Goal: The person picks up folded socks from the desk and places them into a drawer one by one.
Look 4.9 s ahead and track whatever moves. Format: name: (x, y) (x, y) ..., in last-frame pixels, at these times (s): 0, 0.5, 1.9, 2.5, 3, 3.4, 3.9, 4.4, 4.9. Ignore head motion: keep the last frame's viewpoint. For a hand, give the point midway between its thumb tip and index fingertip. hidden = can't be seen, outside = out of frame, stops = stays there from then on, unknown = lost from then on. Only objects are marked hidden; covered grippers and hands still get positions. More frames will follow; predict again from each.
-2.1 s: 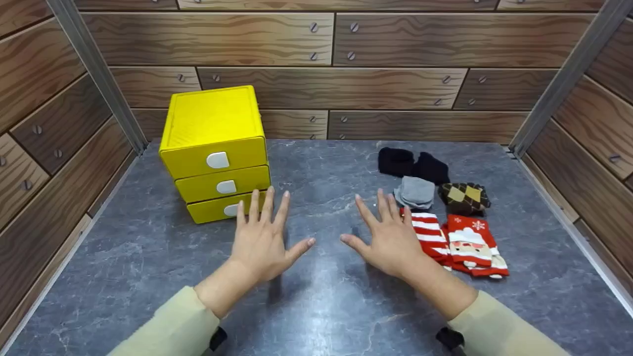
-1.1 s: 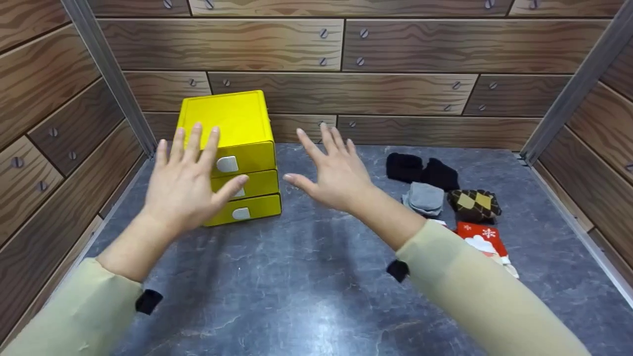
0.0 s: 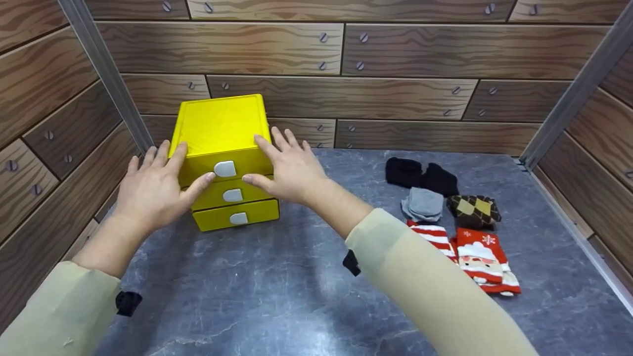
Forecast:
yellow three-drawer cabinet: (225, 153) (225, 153) (281, 153) (309, 155) (328, 154) (340, 154) stops
yellow drawer with white handle: (224, 168) (224, 168) (281, 168) (310, 168) (330, 168) (341, 168) stops
left hand: (212, 164) (214, 166) (270, 165) (299, 164) unknown
right hand: (261, 160) (263, 162) (320, 166) (348, 166) (369, 166) unknown

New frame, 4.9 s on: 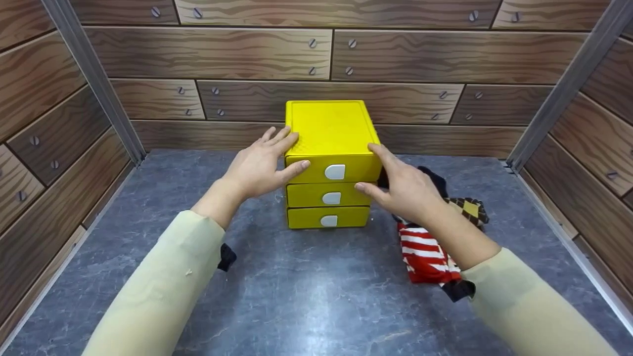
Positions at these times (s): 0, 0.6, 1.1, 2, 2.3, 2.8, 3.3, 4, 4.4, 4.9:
yellow drawer with white handle: (333, 171) (333, 171) (333, 171) (334, 176) (335, 181) (336, 191) (339, 203) (343, 216) (344, 222) (344, 226)
right hand: (371, 168) (371, 169) (361, 180) (346, 189) (348, 196) (350, 208) (353, 222) (358, 240) (358, 247) (358, 252)

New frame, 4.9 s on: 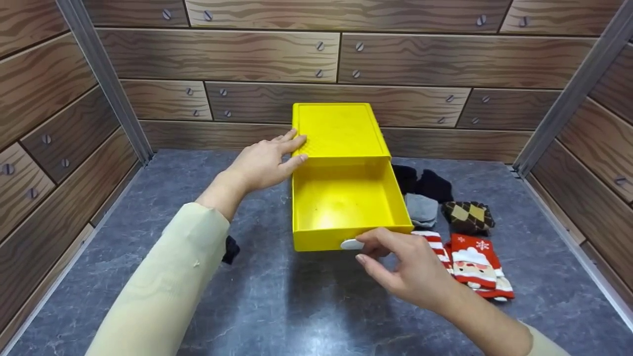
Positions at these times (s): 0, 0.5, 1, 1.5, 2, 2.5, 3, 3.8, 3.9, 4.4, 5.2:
red Santa socks: (477, 265) (477, 265) (477, 265) (477, 265) (477, 265) (477, 265) (478, 255) (473, 253) (474, 253) (482, 251) (474, 196)
right hand: (364, 254) (369, 254) (449, 232) (490, 226) (488, 238) (479, 249) (478, 255) (480, 253) (481, 251) (499, 247) (508, 203)

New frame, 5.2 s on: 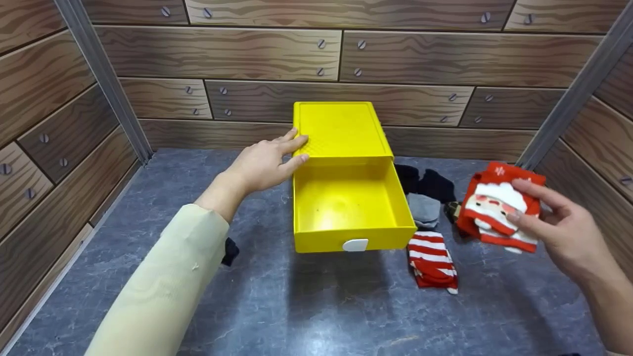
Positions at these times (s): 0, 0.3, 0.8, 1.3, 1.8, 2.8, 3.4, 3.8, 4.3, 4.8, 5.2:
red Santa socks: (500, 208) (481, 186) (410, 167) (355, 178) (338, 191) (323, 199) (323, 206) stops
right hand: (512, 204) (497, 184) (424, 165) (364, 171) (348, 186) (335, 195) (334, 209) (339, 203) (361, 187) (412, 159) (442, 157)

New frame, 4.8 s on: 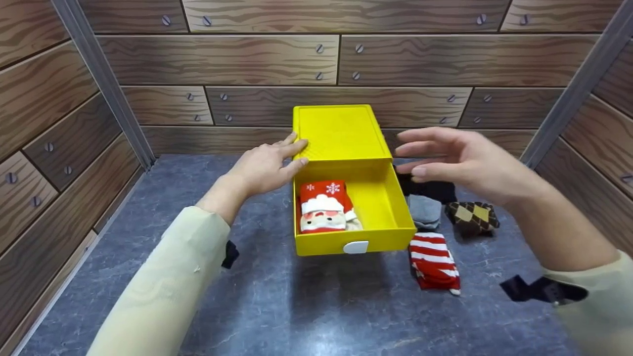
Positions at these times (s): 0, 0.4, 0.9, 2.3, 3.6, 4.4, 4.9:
right hand: (410, 161) (440, 158) (458, 169) (449, 230) (441, 246) (438, 250) (436, 250)

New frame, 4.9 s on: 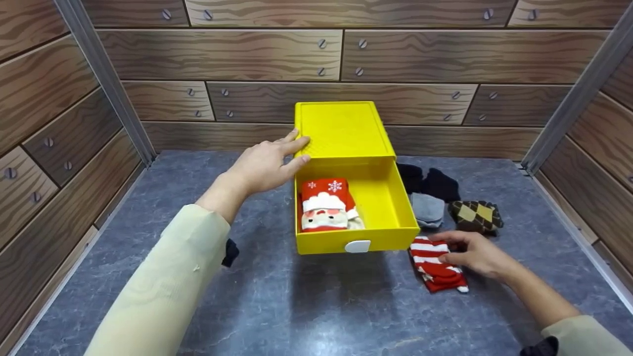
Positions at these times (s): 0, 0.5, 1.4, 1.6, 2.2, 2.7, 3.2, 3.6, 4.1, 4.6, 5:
red and white striped socks: (437, 263) (441, 266) (455, 251) (457, 244) (468, 209) (460, 187) (443, 166) (418, 164) (389, 173) (380, 186) (377, 194)
right hand: (439, 250) (445, 250) (463, 234) (467, 228) (481, 198) (475, 175) (461, 157) (435, 155) (406, 162) (395, 176) (391, 187)

